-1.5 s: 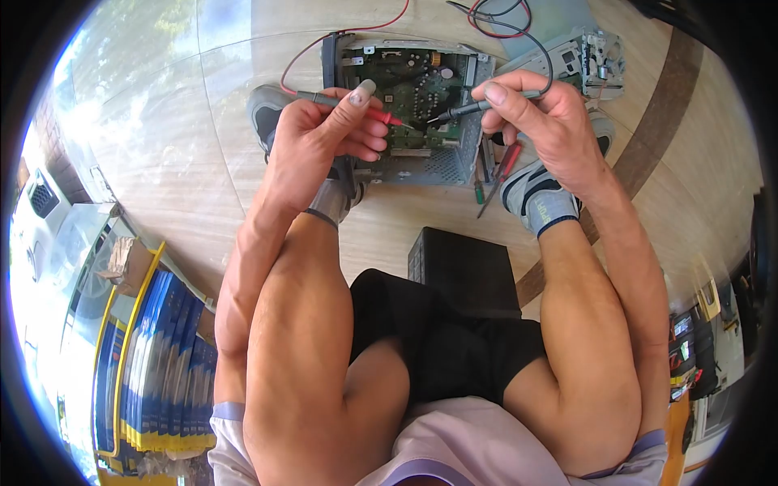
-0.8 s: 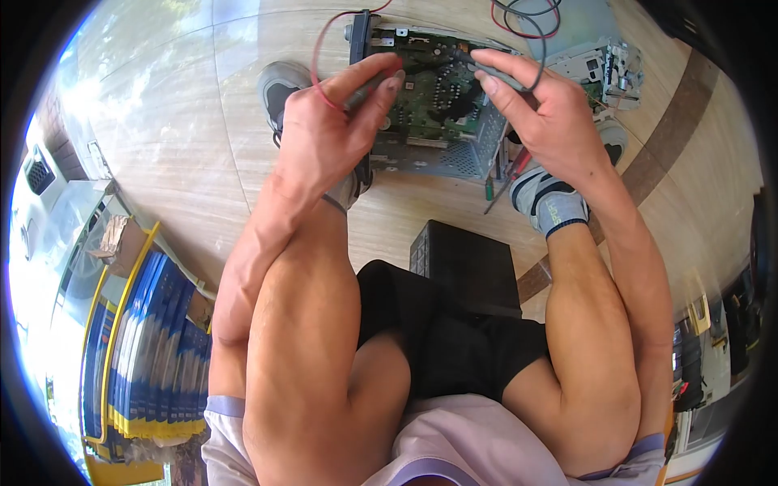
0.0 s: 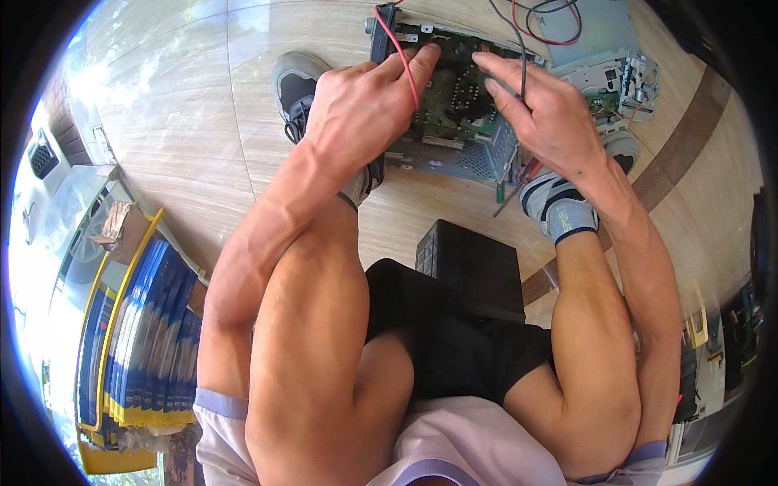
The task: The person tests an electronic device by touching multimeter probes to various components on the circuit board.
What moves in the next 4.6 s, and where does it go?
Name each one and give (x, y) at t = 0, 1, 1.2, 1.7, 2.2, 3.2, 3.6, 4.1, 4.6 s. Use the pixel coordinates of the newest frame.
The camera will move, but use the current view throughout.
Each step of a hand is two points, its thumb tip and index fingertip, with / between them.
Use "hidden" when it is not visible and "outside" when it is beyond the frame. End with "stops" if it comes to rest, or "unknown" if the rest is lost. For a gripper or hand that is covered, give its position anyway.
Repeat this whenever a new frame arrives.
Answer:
red multimeter probe with lead: (413, 92) (414, 88) (416, 88) (419, 83) (419, 84) (426, 80) stops
black multimeter probe with lead: (490, 77) (492, 78) (493, 79) (493, 79) (493, 78) (502, 89) (500, 84) (503, 81) (500, 77)
left hand: (404, 85)/(432, 48) (403, 86)/(433, 50) (402, 87)/(430, 52) (404, 83)/(428, 49) (406, 83)/(430, 48) (407, 79)/(422, 59) (410, 79)/(421, 60) (410, 78)/(417, 65) (409, 81)/(420, 56)
right hand: (492, 88)/(478, 58) (498, 92)/(479, 61) (499, 92)/(478, 60) (498, 92)/(478, 59) (498, 92)/(477, 60) (512, 99)/(496, 74) (506, 94)/(494, 70) (513, 93)/(492, 63) (517, 92)/(495, 61)

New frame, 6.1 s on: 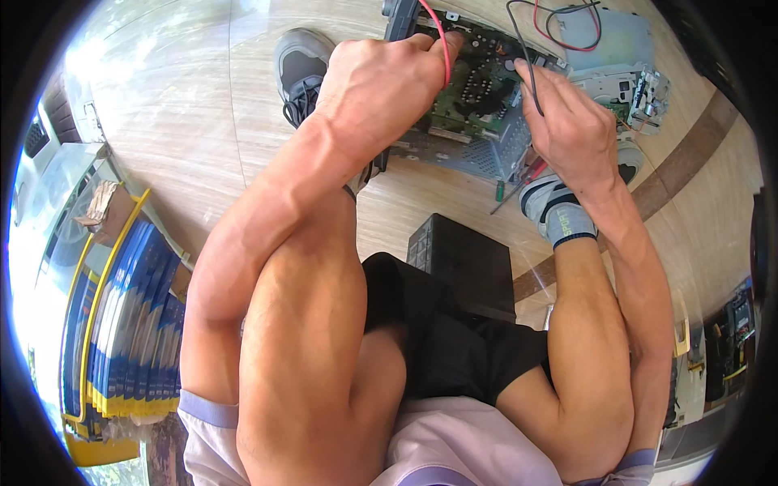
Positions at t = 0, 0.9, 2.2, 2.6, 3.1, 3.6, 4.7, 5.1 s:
red multimeter probe with lead: (447, 68) (450, 64) (468, 45) stops
black multimeter probe with lead: (521, 78) (553, 94) (547, 77) (543, 77) (530, 81) (529, 80) (519, 93) (518, 91)
left hand: (425, 68)/(441, 46) (426, 67)/(426, 53) (433, 68)/(425, 60) (427, 76)/(421, 74) (433, 76)/(428, 76) (431, 74)/(424, 75) stops
right hand: (531, 90)/(521, 60) (551, 106)/(549, 88) (544, 83)/(548, 68) (542, 82)/(545, 68) (529, 87)/(531, 73) (529, 89)/(531, 75) (525, 101)/(524, 86) (525, 100)/(521, 84)

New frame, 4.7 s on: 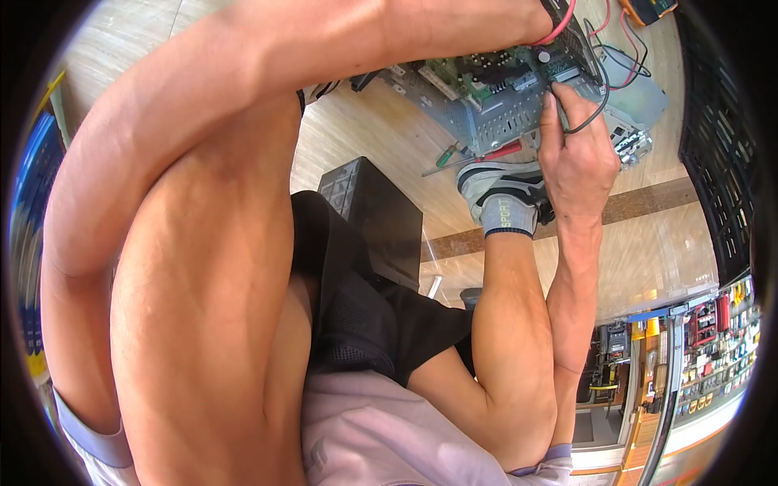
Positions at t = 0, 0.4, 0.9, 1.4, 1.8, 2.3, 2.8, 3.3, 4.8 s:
red multimeter probe with lead: (560, 27) (563, 26) (563, 26) (562, 27) (562, 25) (563, 26) (562, 27) (563, 24) (515, 26)
left hand: (491, 18)/(479, 10) (489, 18)/(481, 10) (493, 19)/(483, 9) (492, 20)/(481, 10) (491, 18)/(482, 10) (495, 22)/(483, 13) (492, 21)/(482, 14) (492, 23)/(481, 13) (492, 17)/(531, 1)
right hand: (549, 98)/(558, 86) (551, 98)/(558, 83) (553, 98)/(561, 85) (551, 94)/(559, 80) (551, 98)/(560, 86) (552, 100)/(560, 86) (552, 99)/(559, 88) (550, 101)/(557, 90) (557, 105)/(568, 104)

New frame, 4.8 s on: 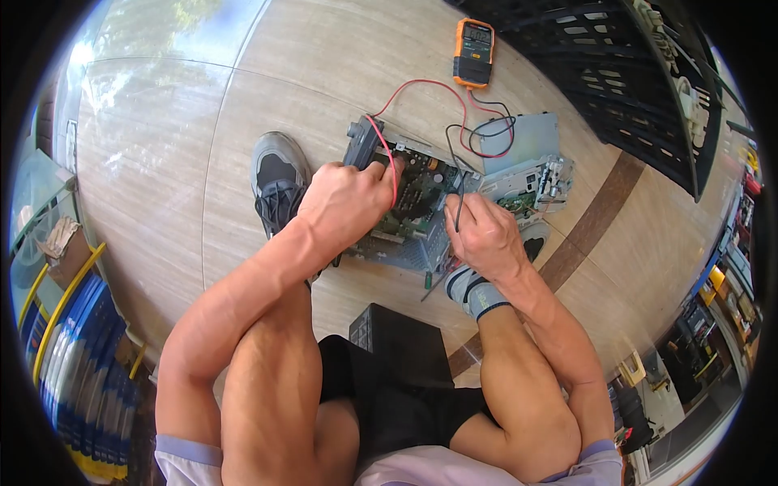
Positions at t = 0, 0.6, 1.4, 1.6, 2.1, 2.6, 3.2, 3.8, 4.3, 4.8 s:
red multimeter probe with lead: (394, 185) (410, 169) (408, 172) (408, 171) (407, 173) (397, 182) (407, 170) (411, 169) (412, 170) (401, 185)
left hand: (379, 189)/(394, 160) (376, 188)/(376, 180) (384, 187)/(375, 177) (385, 186)/(376, 178) (378, 188)/(378, 179) (378, 188)/(392, 162) (377, 188)/(378, 182) stops

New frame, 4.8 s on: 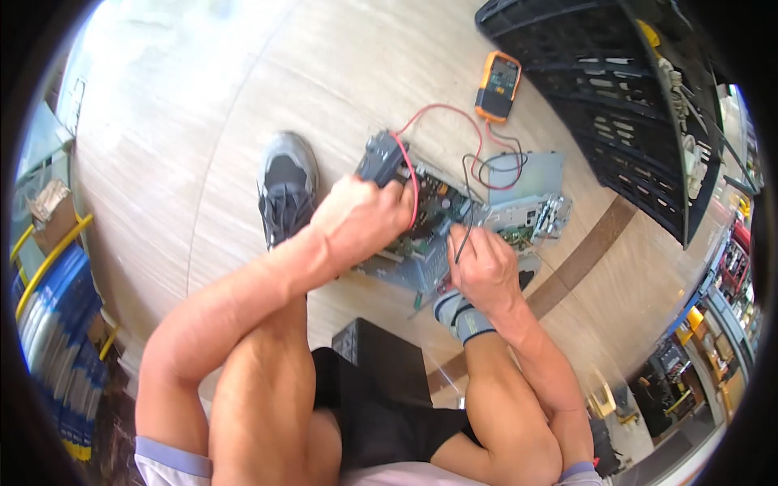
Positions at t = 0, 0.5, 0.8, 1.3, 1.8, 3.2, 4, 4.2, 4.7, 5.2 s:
left hand: (389, 210)/(389, 202) (388, 208)/(390, 197) (386, 206)/(405, 186) (389, 204)/(406, 184) (389, 204)/(402, 185) (395, 207)/(390, 198) (392, 206)/(387, 195) (393, 206)/(390, 195) (394, 206)/(388, 195) (383, 204)/(410, 180)

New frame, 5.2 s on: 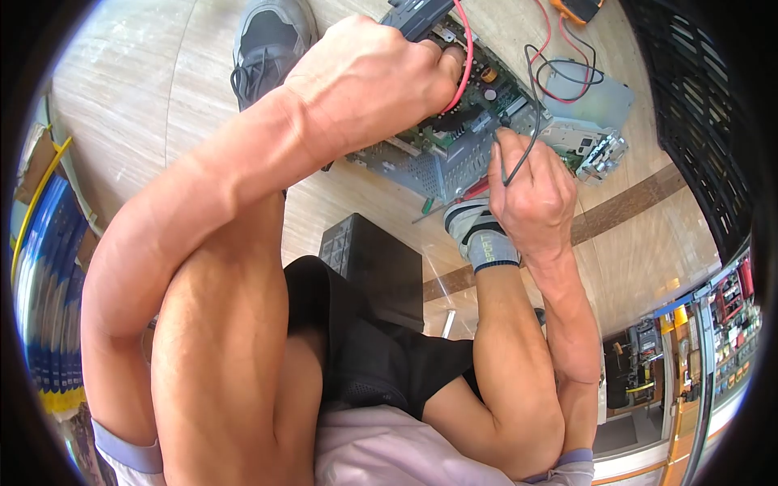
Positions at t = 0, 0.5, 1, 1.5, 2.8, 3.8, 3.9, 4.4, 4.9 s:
black multimeter probe with lead: (495, 128) (494, 128) (494, 128) (493, 126) (489, 125) (489, 125) (485, 131) (466, 154) (481, 160)
left hand: (406, 75)/(452, 50) (417, 77)/(438, 56) (421, 83)/(417, 63) (425, 81)/(421, 60) (425, 77)/(419, 59) (420, 79)/(414, 63) (417, 80)/(415, 62) (419, 77)/(422, 58) (415, 79)/(424, 63)

